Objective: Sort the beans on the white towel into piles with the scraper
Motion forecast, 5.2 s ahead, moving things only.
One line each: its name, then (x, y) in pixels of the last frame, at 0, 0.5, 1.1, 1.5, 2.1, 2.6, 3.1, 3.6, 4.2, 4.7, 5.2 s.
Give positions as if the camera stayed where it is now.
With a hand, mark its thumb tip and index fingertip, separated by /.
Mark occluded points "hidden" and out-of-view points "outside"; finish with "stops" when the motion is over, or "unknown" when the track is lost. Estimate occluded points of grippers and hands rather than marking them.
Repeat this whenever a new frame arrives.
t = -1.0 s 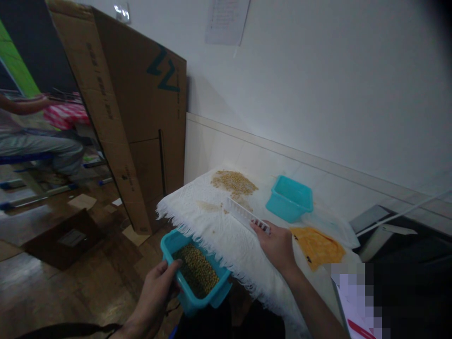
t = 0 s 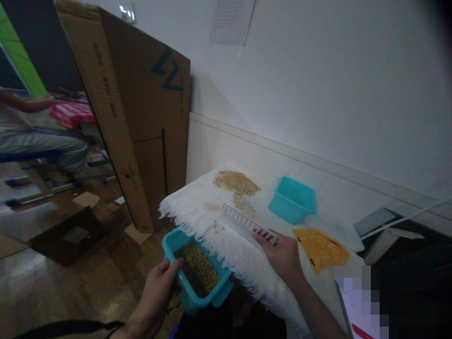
white slotted scraper: (246, 227) (245, 240) (235, 250) (238, 232) (247, 210) (246, 214) (246, 209) (259, 197) (252, 197) (255, 208) (249, 207)
small batch of yellow beans: (243, 203) (243, 203) (243, 203) (243, 203) (243, 203) (243, 203) (243, 203) (243, 203) (248, 202) (247, 212) (245, 213)
left hand: (186, 257)/(179, 272) (187, 256)/(179, 272) (185, 256)/(179, 270) (185, 255)/(179, 269) (184, 254)/(178, 267) (184, 254)/(177, 269) (184, 255)/(178, 267) (186, 256)/(180, 268) stops
right hand: (256, 233)/(254, 237) (253, 246)/(249, 245) (244, 255)/(238, 254) (245, 236)/(242, 238) (250, 213)/(250, 217) (249, 214)/(250, 220) (250, 210)/(252, 215) (264, 200)/(266, 205) (258, 200)/(257, 199) (264, 208)/(263, 206) (256, 209)/(255, 206)

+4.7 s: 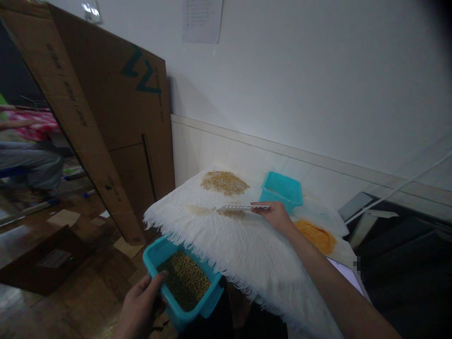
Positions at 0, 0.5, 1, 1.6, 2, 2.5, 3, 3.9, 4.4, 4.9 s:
teal plastic tub with beans: (183, 280) (183, 280) (184, 282) (184, 282) (186, 284) (191, 287) (193, 289) (194, 292) (198, 294) (198, 294)
white slotted scraper: (242, 208) (237, 208) (240, 215) (240, 216) (242, 224) (261, 208) (254, 218) (274, 256) (272, 262) (266, 262)
small batch of yellow beans: (232, 214) (230, 216) (230, 219) (230, 221) (229, 227) stops
left hand: (171, 269)/(168, 281) (171, 271)/(168, 283) (172, 271)/(167, 286) (169, 270)/(167, 284) (172, 274)/(172, 287) (178, 278)/(178, 287) (180, 278)/(176, 296) (182, 282)/(178, 298) (185, 282)/(179, 302) unknown
right hand: (251, 207)/(251, 205) (243, 209)/(242, 206) (247, 215)/(246, 212) (249, 217)/(246, 214) (251, 225)/(248, 222) (267, 211)/(267, 212) (260, 222)/(259, 222) (284, 265)/(278, 263) (280, 274)/(274, 270) (275, 273)/(270, 270)

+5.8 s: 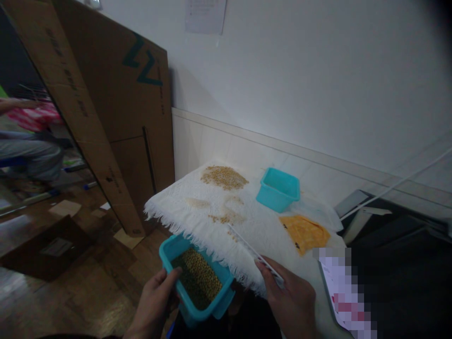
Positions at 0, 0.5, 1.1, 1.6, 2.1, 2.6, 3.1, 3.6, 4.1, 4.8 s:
white slotted scraper: (254, 252) (245, 271) (252, 246) (245, 236) (244, 244) (232, 265) (228, 223) (224, 222) stops
small batch of yellow beans: (223, 219) (223, 220) (223, 220) (218, 220) (221, 219) (221, 219) (211, 218) (209, 220) stops
left hand: (187, 266)/(182, 280) (185, 264)/(180, 280) (185, 265)/(178, 282) (182, 263)/(179, 279) (183, 264)/(178, 279) (182, 263)/(179, 280) (180, 262)/(176, 278) (179, 262)/(176, 276) stops
right hand: (263, 268)/(255, 263) (252, 275)/(242, 268) (260, 256)/(255, 254) (254, 244)/(249, 243) (254, 247)/(250, 245) (243, 265)/(233, 260) (235, 230)/(233, 230) (231, 228)/(229, 227) stops

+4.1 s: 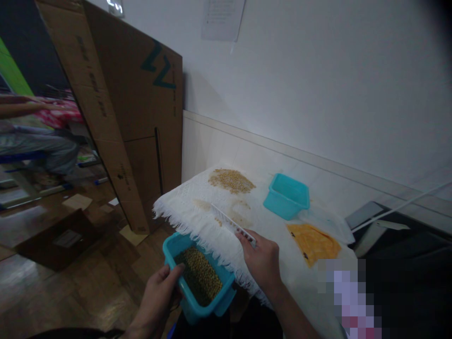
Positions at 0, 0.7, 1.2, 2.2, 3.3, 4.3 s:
teal plastic tub with beans: (199, 275) (200, 274) (199, 274) (196, 271) (194, 268) (192, 269)
white slotted scraper: (232, 226) (233, 229) (239, 234) (233, 238) (233, 226) (244, 235)
small batch of yellow beans: (219, 222) (218, 224) (217, 225) (231, 222) hidden hidden
left hand: (187, 263)/(182, 279) (185, 262)/(181, 278) (186, 262)/(181, 277) (184, 259)/(177, 275) stops
right hand: (240, 232)/(237, 231) (240, 234)/(237, 233) (246, 241)/(243, 238) (240, 244)/(236, 242) (236, 232)/(236, 241) (247, 234)/(247, 243)

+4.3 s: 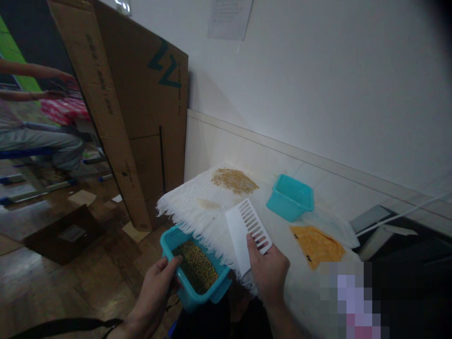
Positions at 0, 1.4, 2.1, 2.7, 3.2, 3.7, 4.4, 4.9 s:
teal plastic tub with beans: (196, 266) (201, 273) (206, 278) (209, 280) (208, 279) (206, 276) stops
white slotted scraper: (247, 234) (255, 233) (258, 247) (266, 258) (264, 262) (243, 267) (256, 246) (255, 252)
small batch of yellow beans: hidden (235, 223) (233, 227) (233, 229) (231, 231) (231, 228) (229, 227) (227, 231)
left hand: (185, 256)/(178, 270) (189, 261)/(184, 275) (195, 264)/(189, 281) (199, 266)/(192, 281) (197, 265)/(191, 281) (195, 262)/(189, 277) stops
right hand: (251, 234)/(250, 242) (263, 239)/(259, 237) (267, 252)/(261, 247) (276, 268)/(269, 264) (274, 274)/(265, 270) (258, 274)/(246, 267) (264, 254)/(260, 251) (264, 261)/(258, 257)

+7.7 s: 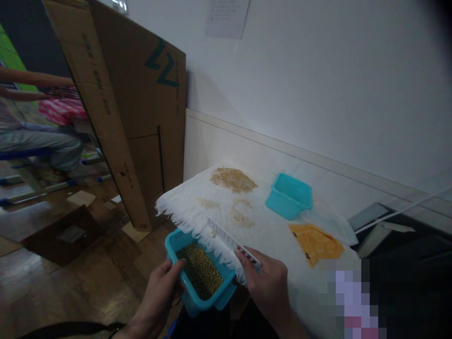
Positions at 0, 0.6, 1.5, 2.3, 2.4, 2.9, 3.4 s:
white slotted scraper: (232, 245) (261, 226) (263, 226) (254, 231) (253, 232) (249, 235) (247, 240)
right hand: (241, 251)/(236, 249) (267, 233)/(267, 234) (268, 232)/(267, 234) (260, 237)/(258, 239) (260, 237)/(257, 238) (257, 243)/(254, 243) (254, 248)/(250, 247)

